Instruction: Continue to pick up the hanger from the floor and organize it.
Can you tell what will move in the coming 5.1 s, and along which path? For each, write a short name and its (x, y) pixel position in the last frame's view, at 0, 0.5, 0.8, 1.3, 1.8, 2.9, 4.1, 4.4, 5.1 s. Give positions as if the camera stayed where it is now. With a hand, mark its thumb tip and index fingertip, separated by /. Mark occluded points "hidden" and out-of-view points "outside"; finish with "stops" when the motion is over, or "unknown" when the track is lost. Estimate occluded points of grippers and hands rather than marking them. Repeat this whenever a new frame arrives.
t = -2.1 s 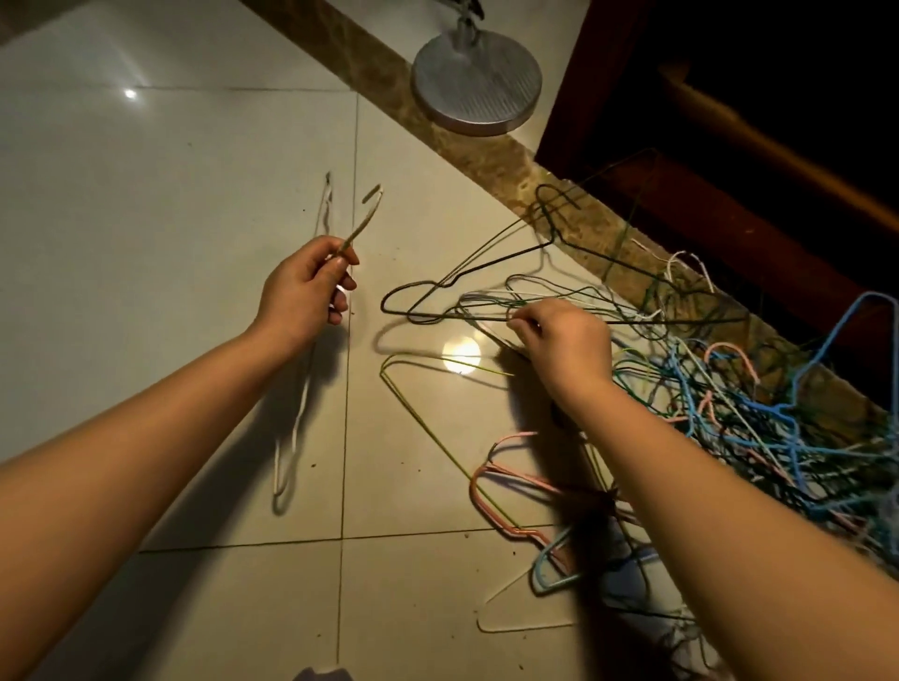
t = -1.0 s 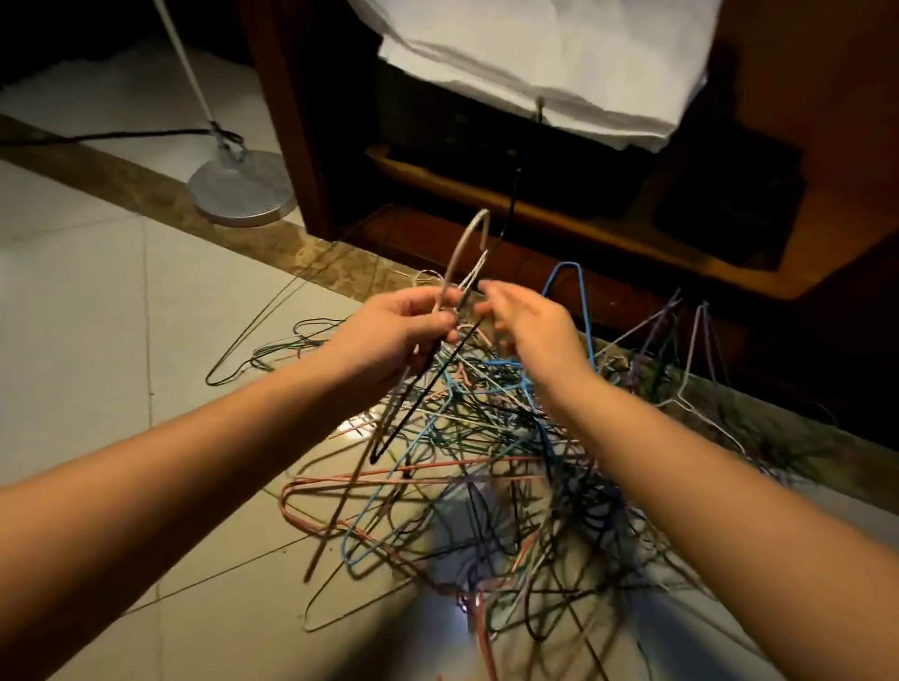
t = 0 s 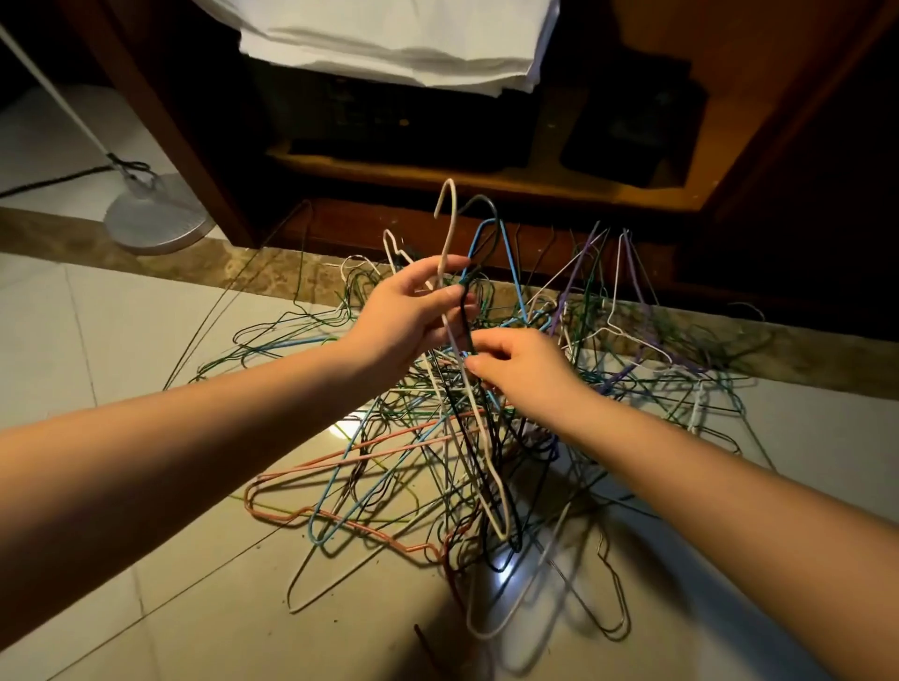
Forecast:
white hanger: (447, 358) (348, 346) (293, 395) (279, 396) (284, 385) (330, 316) stops
black hanger: (478, 379) (361, 372) (305, 407) (293, 408) (289, 404) (354, 385) (352, 372) (352, 373) (333, 369)
blue hanger: (494, 288) (494, 288) (494, 288) (494, 288) (494, 288) (494, 303) (501, 316) (503, 316) (494, 315)
left hand: (460, 292)/(474, 261) (365, 293)/(379, 281) (313, 327)/(333, 317) (308, 333)/(322, 324) (349, 343)/(363, 330) (386, 316)/(390, 299) (379, 308)/(380, 302) (386, 305)/(380, 299) (391, 306)/(384, 304)
right hand: (464, 354)/(452, 344) (471, 352)/(467, 344) (483, 381)/(482, 365) (489, 375)/(479, 360) (493, 387)/(492, 378) (464, 340)/(467, 328) (488, 352)/(476, 330) (491, 352)/(481, 326) (482, 346)/(474, 333)

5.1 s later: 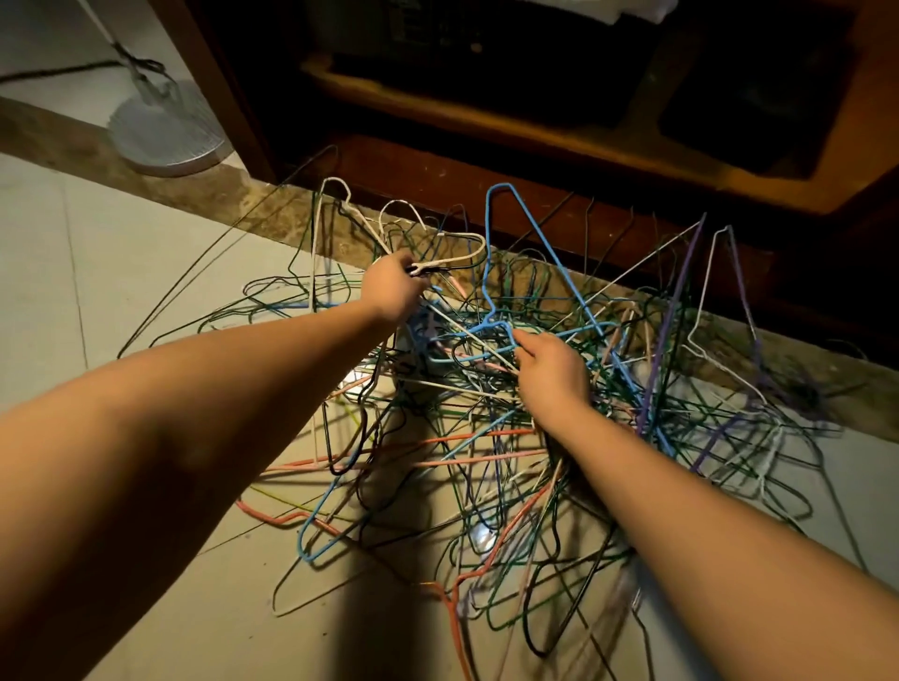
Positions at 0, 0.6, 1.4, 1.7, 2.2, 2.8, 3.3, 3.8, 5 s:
white hanger: (348, 281) (343, 271) (333, 286) (360, 308) (433, 340) (414, 267) (477, 294) (530, 373) (433, 378)
black hanger: (351, 344) (344, 342) (327, 322) (354, 323) (442, 358) (420, 304) (492, 333) (540, 393) (417, 407)
blue hanger: (548, 309) (561, 291) (577, 283) (584, 278) (585, 273) (686, 207) (667, 225) (564, 371) (437, 389)
left hand: (427, 279)/(419, 275) (416, 267)/(417, 260) (385, 238)/(394, 236) (419, 225)/(426, 234) (495, 227)/(512, 227) (443, 242)/(490, 200) (511, 267)/(549, 248) (565, 309)/(590, 254) (482, 323)/(513, 301)
right hand: (530, 344)/(521, 326) (545, 344)/(535, 319) (593, 325)/(583, 316) (576, 310)/(577, 319) (611, 283)/(600, 286) (703, 224)/(697, 225) (697, 248)/(687, 257) (558, 345)/(557, 348) (622, 370)/(659, 352)

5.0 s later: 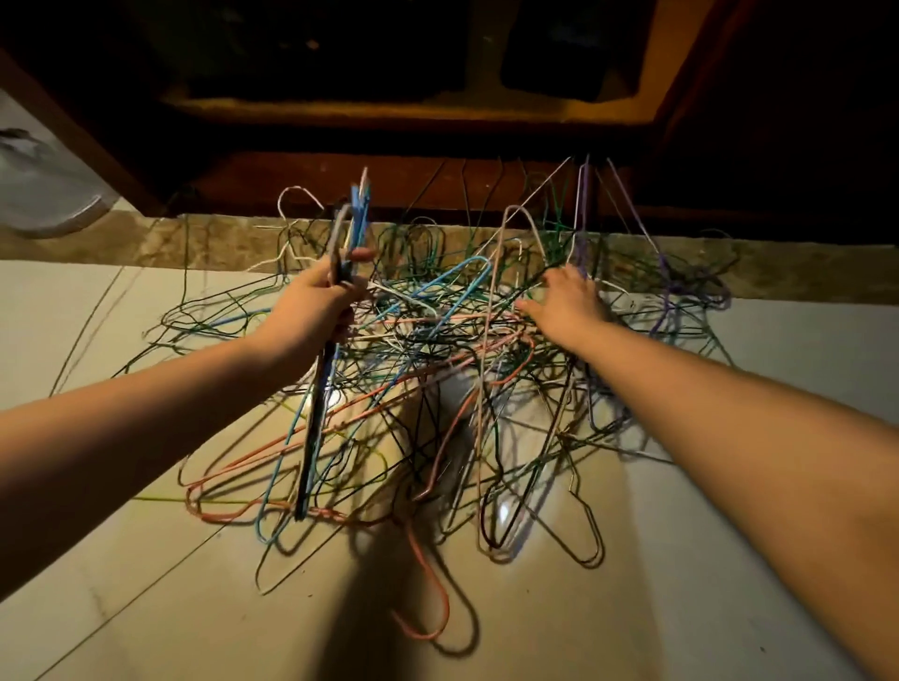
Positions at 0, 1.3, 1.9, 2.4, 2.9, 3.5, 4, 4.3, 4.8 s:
white hanger: (332, 337) (282, 356) (351, 357) (351, 364) (349, 374) (350, 372) (353, 374) (351, 376) (356, 365)
black hanger: (324, 365) (272, 379) (341, 379) (341, 386) (338, 396) (340, 393) (342, 395) (341, 396) (346, 386)
blue hanger: (334, 344) (292, 362) (362, 367) (360, 374) (356, 385) (358, 383) (361, 385) (359, 387) (365, 376)
black hanger: (520, 414) (476, 391) (494, 372) (506, 372) (520, 384) (532, 384) (530, 386) (517, 386) (518, 383)
left hand: (361, 279)/(381, 253) (304, 283)/(317, 293) (407, 290)/(413, 288) (396, 290)/(400, 295) (398, 295)/(400, 296) (401, 295)/(407, 297) (410, 298)/(418, 298) (407, 297)/(410, 300) (403, 288)/(408, 291)
right hand: (516, 297)/(546, 274) (447, 333)/(450, 311) (472, 337)/(480, 323) (525, 325)/(532, 302) (586, 267)/(613, 248) (583, 249)/(582, 241) (566, 247)/(564, 247) (566, 247)/(557, 246) (589, 258)/(588, 255)

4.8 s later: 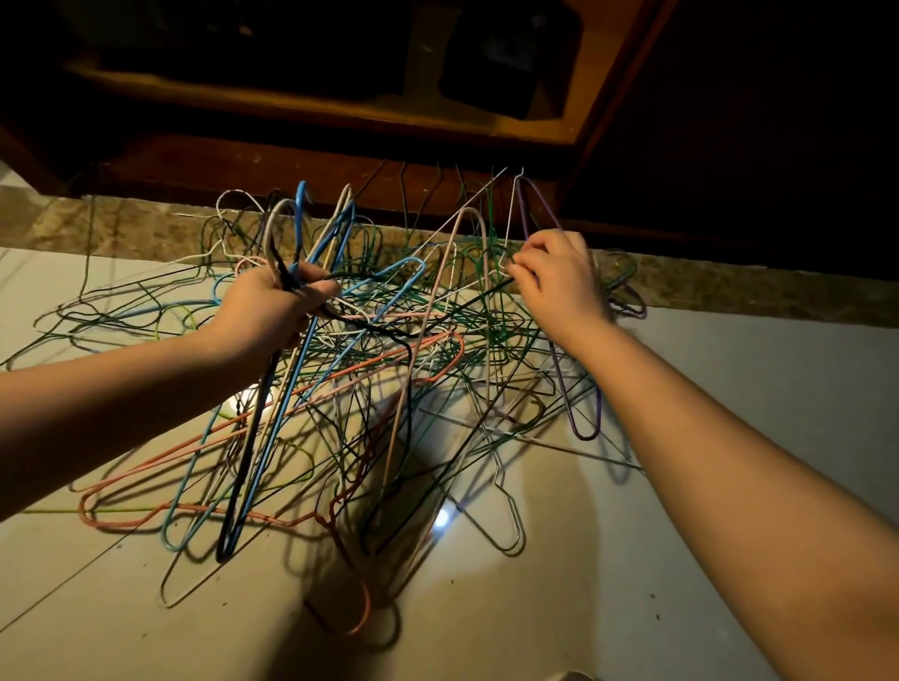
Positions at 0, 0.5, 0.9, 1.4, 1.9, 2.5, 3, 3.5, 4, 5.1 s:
white hanger: (278, 358) (273, 345) (246, 345) (195, 336) (172, 345) (168, 358) (171, 352) (153, 365) (128, 365) (149, 351)
black hanger: (267, 379) (258, 366) (227, 363) (181, 360) (158, 362) (153, 375) (152, 369) (137, 382) (112, 382) (154, 366)
blue hanger: (288, 369) (284, 356) (254, 352) (206, 348) (182, 357) (177, 365) (180, 364) (164, 372) (140, 375) (158, 357)
black hanger: (435, 372) (441, 349) (423, 342) (385, 343) (368, 339) (356, 343) (333, 344) (300, 366) (277, 363) (269, 345)
pale pink hanger: (447, 372) (447, 372) (447, 372) (409, 388) (375, 397) (375, 397) (378, 407) (390, 393) (414, 343) (367, 367)
left hand: (330, 282)/(336, 284) (311, 258)/(319, 258) (270, 249)/(278, 244) (229, 238)/(239, 237) (197, 245)/(208, 248) (190, 256)/(199, 254) (208, 257)/(220, 256) (195, 272)/(206, 270) (169, 271)/(178, 271) (181, 246)/(173, 249)
right hand: (513, 262)/(513, 259) (529, 263)/(532, 253) (519, 288)/(509, 301) (450, 302)/(440, 300) (474, 319)/(468, 329) (509, 279)/(520, 243) (353, 231)/(385, 199) (417, 194)/(431, 217) (477, 168)/(478, 179) (392, 266)/(386, 240)

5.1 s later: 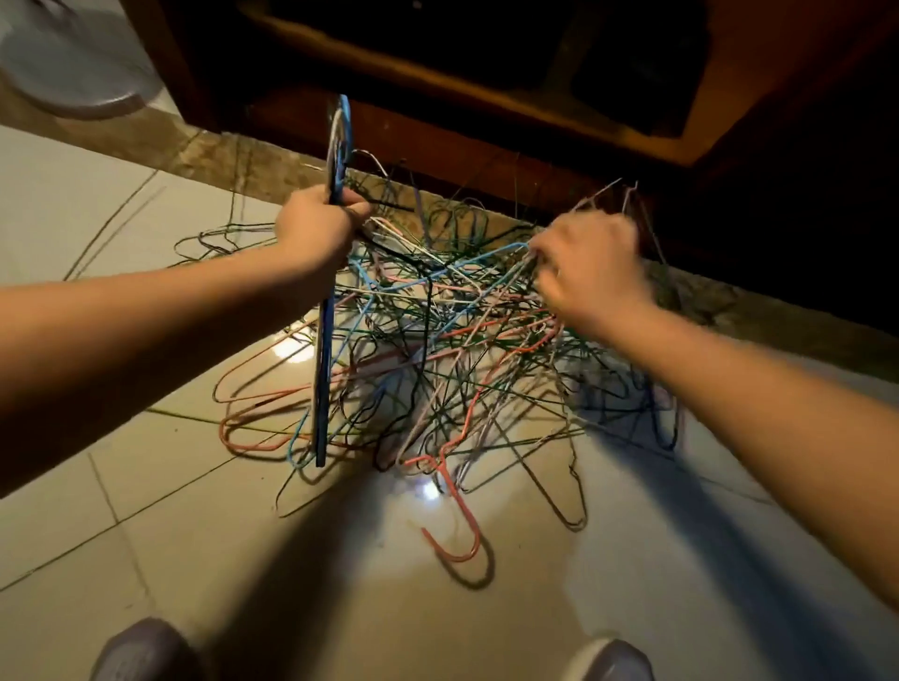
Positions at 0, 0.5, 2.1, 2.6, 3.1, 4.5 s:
white hanger: (324, 295) (312, 287) hidden hidden (271, 351) (269, 369)
black hanger: (326, 309) (314, 301) hidden hidden (277, 362) (272, 386)
blue hanger: (330, 302) (318, 302) hidden hidden (281, 362) (277, 385)
black hanger: (421, 309) (423, 310) hidden hidden (406, 338) (422, 352)
pale pink hanger: (499, 344) (502, 322) (485, 336) (487, 336) (493, 328) (494, 325)
left hand: (366, 206)/(367, 209) (350, 219)/(352, 221) unknown
right hand: (542, 259)/(536, 232) (449, 384)/(465, 363) (427, 443)/(476, 376) (495, 478)/(489, 494) (457, 486)/(468, 450) (467, 421)/(453, 395)

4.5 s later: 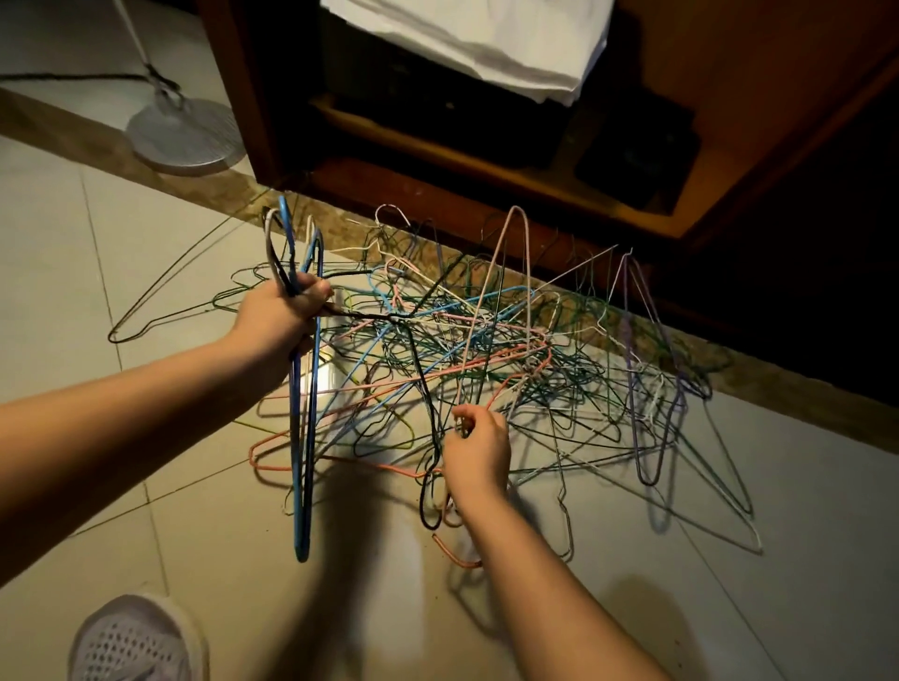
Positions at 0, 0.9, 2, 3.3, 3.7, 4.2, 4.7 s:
white hanger: (301, 365) (280, 354) (257, 354) (373, 399) (353, 384) (365, 379) (350, 382)
black hanger: (301, 379) (278, 373) (261, 368) (378, 413) (352, 404) (363, 396) (347, 399)
blue hanger: (305, 379) (285, 373) (264, 372) (386, 414) (355, 405) (365, 397) (349, 400)
black hanger: (426, 365) (415, 364) (388, 365) (396, 416) (360, 411) (371, 403) (355, 405)
pale pink hanger: (494, 358) (488, 350) (458, 412) (458, 412) (458, 412) (471, 427) (472, 424)
left hand: (325, 283)/(331, 286) (302, 279)/(310, 283) (276, 278)/(285, 282) (419, 335)/(441, 331) (406, 341)/(427, 340) (401, 334)/(420, 337) (387, 339)/(405, 338)
right hand: (461, 435)/(451, 412) (451, 404)/(465, 418) (381, 376)/(405, 351) (436, 412)/(432, 408) (507, 443)/(521, 437) (516, 441)/(510, 441) (524, 456)/(544, 450)

